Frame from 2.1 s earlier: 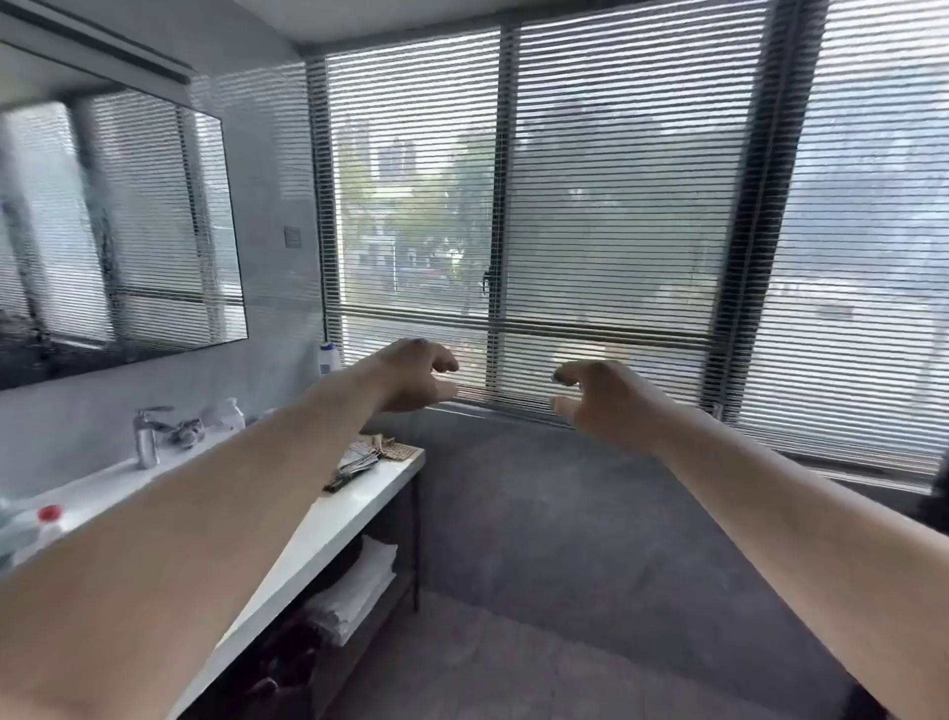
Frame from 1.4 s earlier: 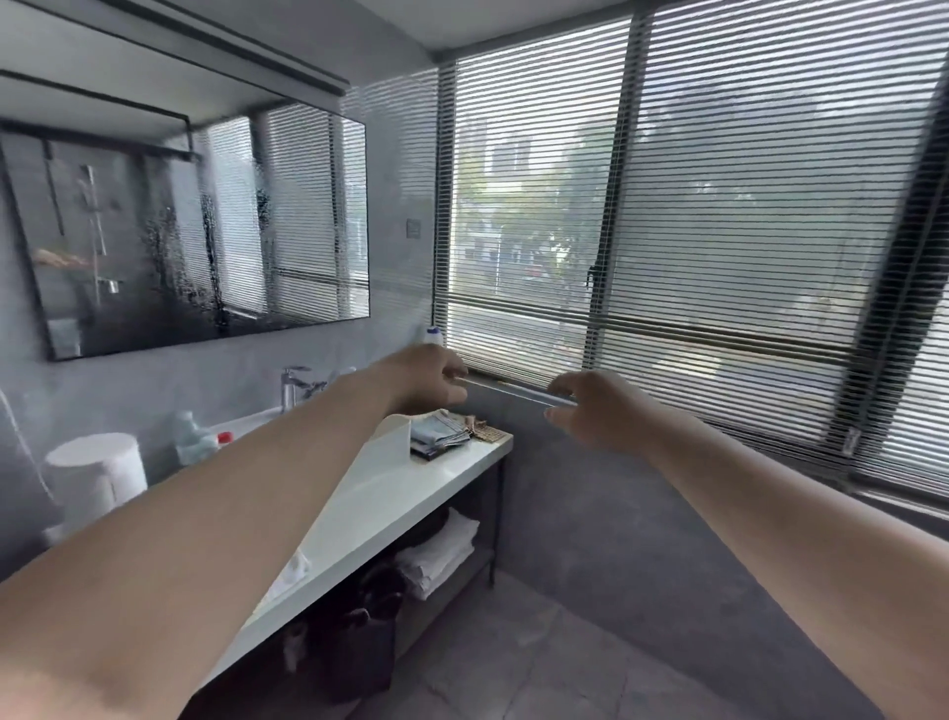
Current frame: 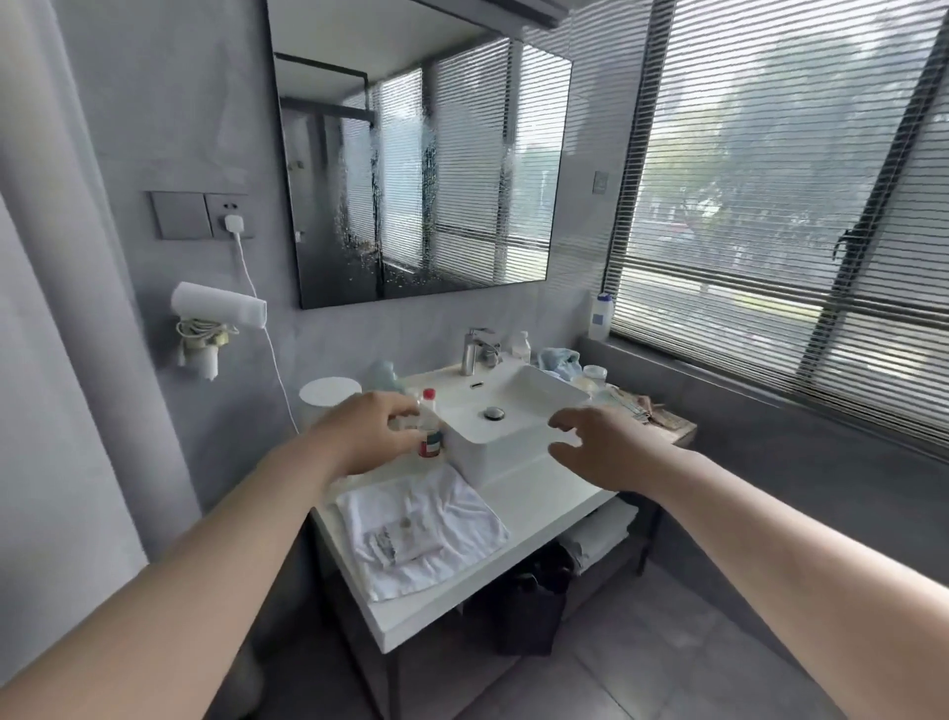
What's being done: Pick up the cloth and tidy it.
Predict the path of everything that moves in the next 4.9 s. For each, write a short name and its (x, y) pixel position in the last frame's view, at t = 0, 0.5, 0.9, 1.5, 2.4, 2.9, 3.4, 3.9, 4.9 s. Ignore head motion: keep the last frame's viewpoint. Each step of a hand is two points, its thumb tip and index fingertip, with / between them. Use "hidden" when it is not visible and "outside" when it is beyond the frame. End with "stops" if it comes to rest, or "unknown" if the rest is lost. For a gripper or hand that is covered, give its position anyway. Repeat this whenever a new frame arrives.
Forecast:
small grey dotted cloth: (406, 539) (406, 539) (406, 539) (406, 539) (403, 493) (396, 411) (403, 377) (404, 389) (370, 361)
left hand: (422, 433)/(422, 409) (383, 487)/(381, 471) (403, 510)/(403, 499) (376, 548)/(382, 541) (389, 495)/(387, 478) (381, 388)/(383, 391) (386, 362)/(396, 370) (400, 371)/(407, 369) (361, 329)/(370, 322)
right hand: (550, 443)/(549, 419) (501, 476)/(498, 457) (463, 502)/(455, 485) (438, 537)/(436, 527) (422, 490)/(410, 485) (408, 377)/(404, 383) (403, 359)/(398, 349) (397, 346)/(396, 332) (387, 328)/(394, 331)

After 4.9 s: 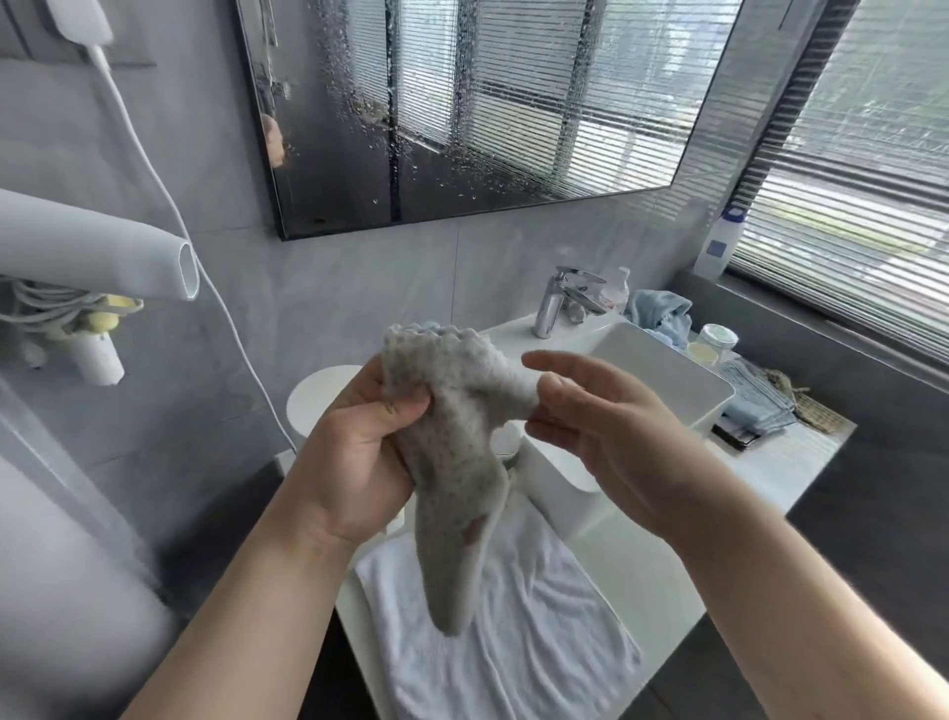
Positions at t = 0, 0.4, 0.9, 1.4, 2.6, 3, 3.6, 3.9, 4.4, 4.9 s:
small grey dotted cloth: (454, 453) (489, 446) (508, 474) (531, 448) (493, 456) (487, 441) (542, 412) (541, 402) (548, 419) (497, 465)
left hand: (444, 395)/(454, 338) (474, 388)/(442, 363) (454, 366)/(446, 346) (524, 459)/(537, 444) (448, 411)/(425, 374) (459, 396)/(459, 384) (493, 415)/(490, 403) (518, 417)/(527, 426) (512, 413)/(513, 389) (485, 420)/(519, 422)
right hand: (525, 394)/(512, 360) (522, 394)/(543, 376) (557, 355)/(567, 356) (600, 291)/(570, 315) (536, 429)/(522, 373) (547, 378)/(533, 355) (575, 353)/(554, 349) (578, 342)/(557, 329) (601, 368)/(602, 365) (542, 433)/(524, 392)

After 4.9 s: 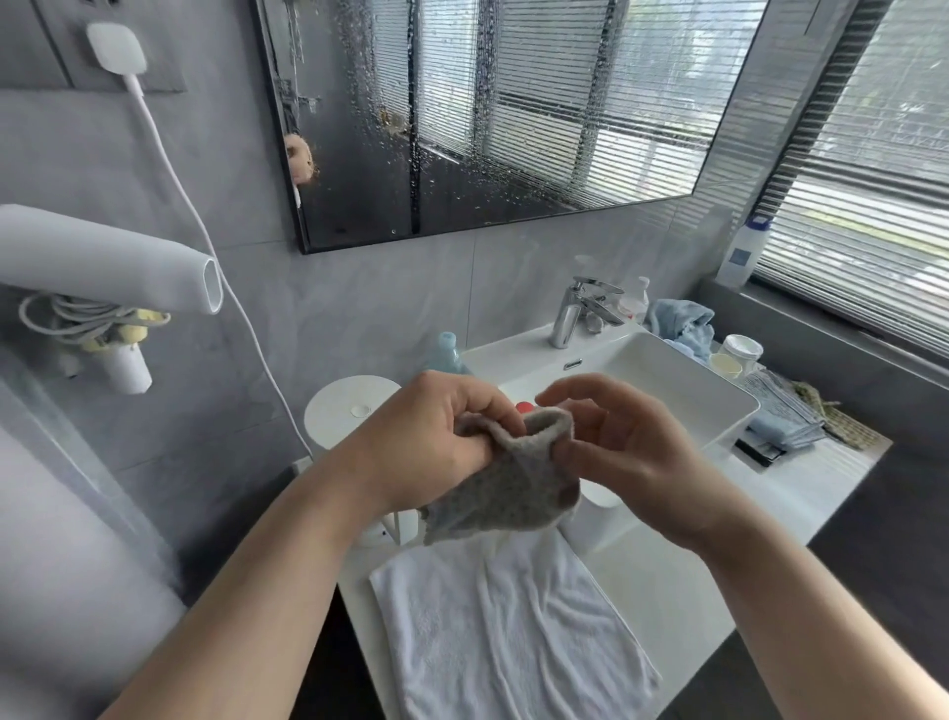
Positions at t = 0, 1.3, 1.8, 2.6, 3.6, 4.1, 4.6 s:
small grey dotted cloth: (507, 482) (493, 449) (509, 456) (480, 450) (549, 433) (552, 450) (524, 368)
left hand: (495, 437)/(529, 441) (456, 429)/(459, 405) (477, 434)/(461, 414) (445, 378)/(438, 375) (498, 425)/(525, 413) (508, 419)/(508, 379) (411, 345)/(399, 319)
right hand: (552, 451)/(534, 410) (586, 427)/(551, 415) (558, 408)/(571, 425) (554, 400)/(541, 419) (566, 401)/(537, 396) (577, 412)/(546, 423) (541, 335)/(514, 330)

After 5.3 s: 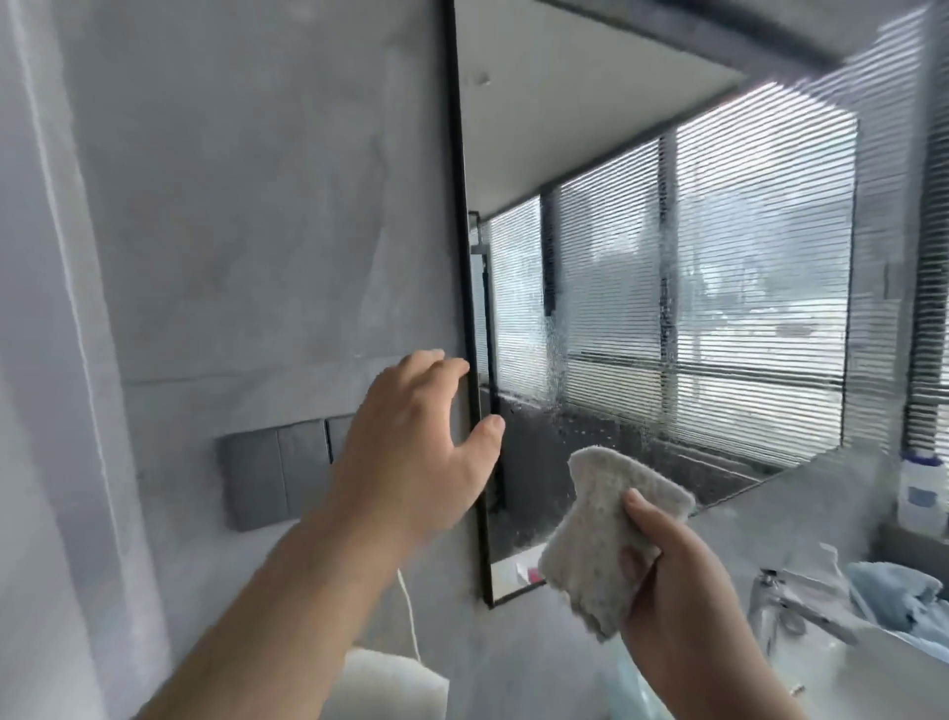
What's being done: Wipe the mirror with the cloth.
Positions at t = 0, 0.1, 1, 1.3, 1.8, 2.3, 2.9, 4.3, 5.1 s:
small grey dotted cloth: (605, 534) (606, 479) (630, 200) (568, 91) (493, 111) (476, 102) (471, 149) (531, 152) (485, 228)
left hand: (502, 408)/(472, 353) (489, 353)/(465, 304) (437, 168)/(425, 125) (447, 169)/(431, 111) (451, 170)/(434, 117) (453, 166)/(434, 116) (452, 173)/(438, 105) (477, 242)/(454, 103) (478, 241)/(453, 102)
right hand: (618, 497)/(593, 483) (621, 442)/(597, 432) (651, 153)/(636, 153) (553, 92)/(546, 84) (484, 97)/(479, 116) (488, 97)/(471, 77) (473, 125)/(467, 116) (543, 154)/(529, 136) (502, 233)/(481, 211)

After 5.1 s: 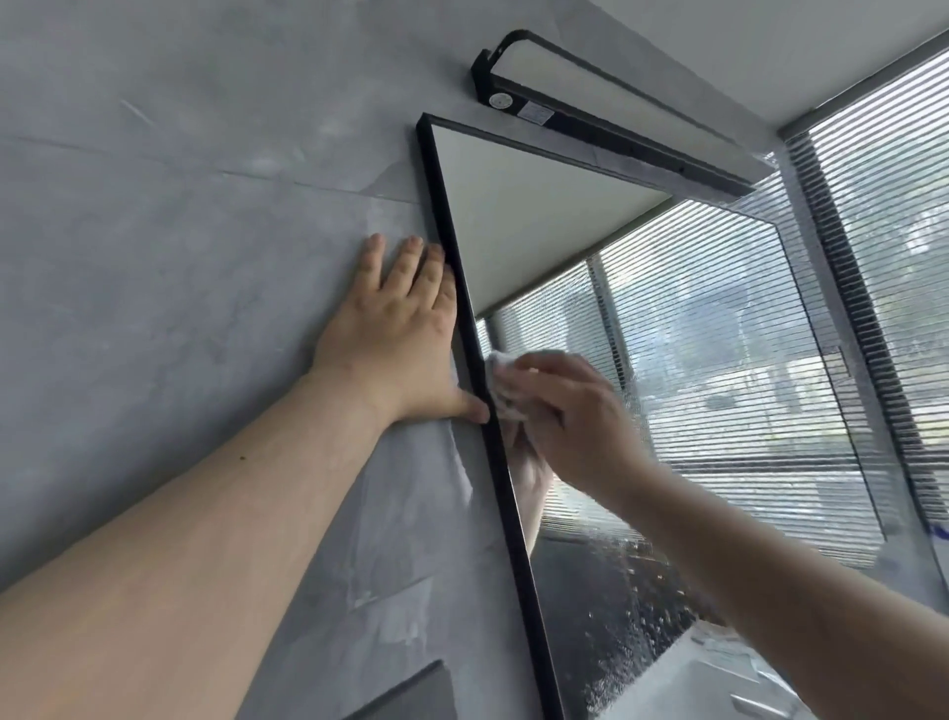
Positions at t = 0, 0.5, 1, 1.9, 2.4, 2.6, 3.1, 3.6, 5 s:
small grey dotted cloth: (504, 386) (511, 376) (531, 446) (518, 440) (530, 536) (542, 611) (601, 447) (629, 427) (549, 327)
left hand: (501, 405)/(445, 251) (500, 410)/(445, 253) (499, 415)/(447, 266) (508, 438)/(452, 285) (510, 450)/(455, 311) (512, 473)/(459, 325) (518, 462)/(461, 331) (520, 461)/(460, 330) (514, 463)/(443, 359)
right hand: (526, 390)/(497, 367) (530, 370)/(506, 341) (556, 448)/(526, 423) (547, 454)/(511, 419) (557, 546)/(521, 503) (570, 626)/(539, 591) (607, 449)/(593, 425) (635, 394)/(626, 383) (570, 337)/(547, 307)

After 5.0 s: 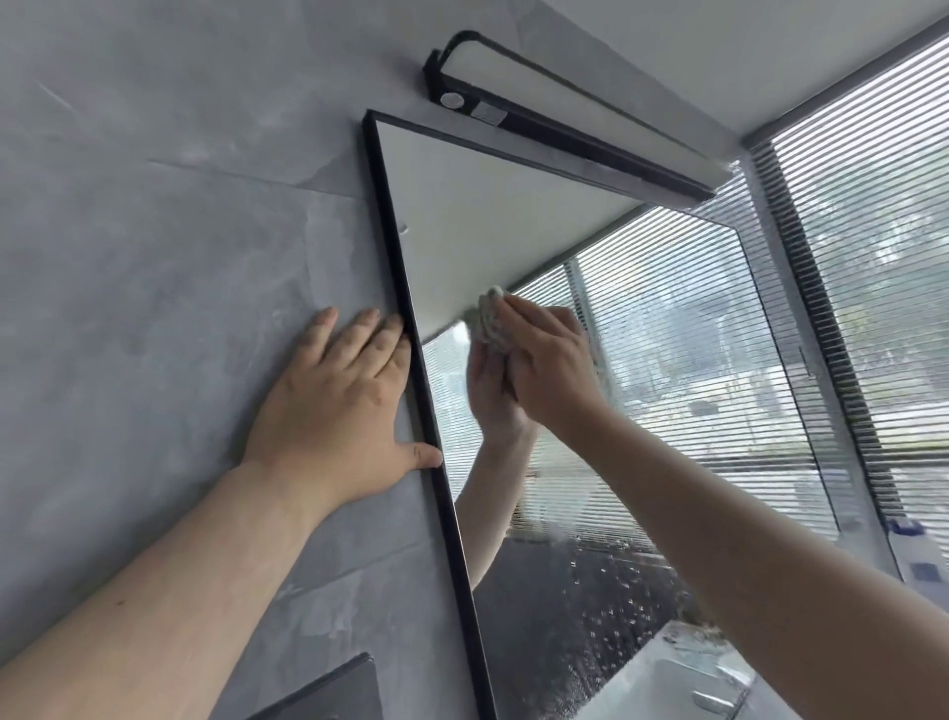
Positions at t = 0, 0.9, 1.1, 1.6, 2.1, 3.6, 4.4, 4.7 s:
small grey dotted cloth: (494, 319) (522, 266) (569, 294) (447, 329) (419, 244) (482, 278) (422, 255) (444, 400)
left hand: (449, 451)/(387, 351) (434, 369)/(394, 249) (430, 365)/(383, 263) (433, 368)/(390, 254) (429, 370)/(388, 256) (423, 373)/(366, 297) (429, 364)/(391, 241) (433, 377)/(391, 252)
right hand: (513, 329)/(492, 300) (544, 280)/(520, 253) (578, 281)/(560, 269) (460, 333)/(441, 322) (435, 243)/(417, 226) (486, 278)/(482, 258) (435, 267)/(420, 237) (456, 418)/(437, 385)

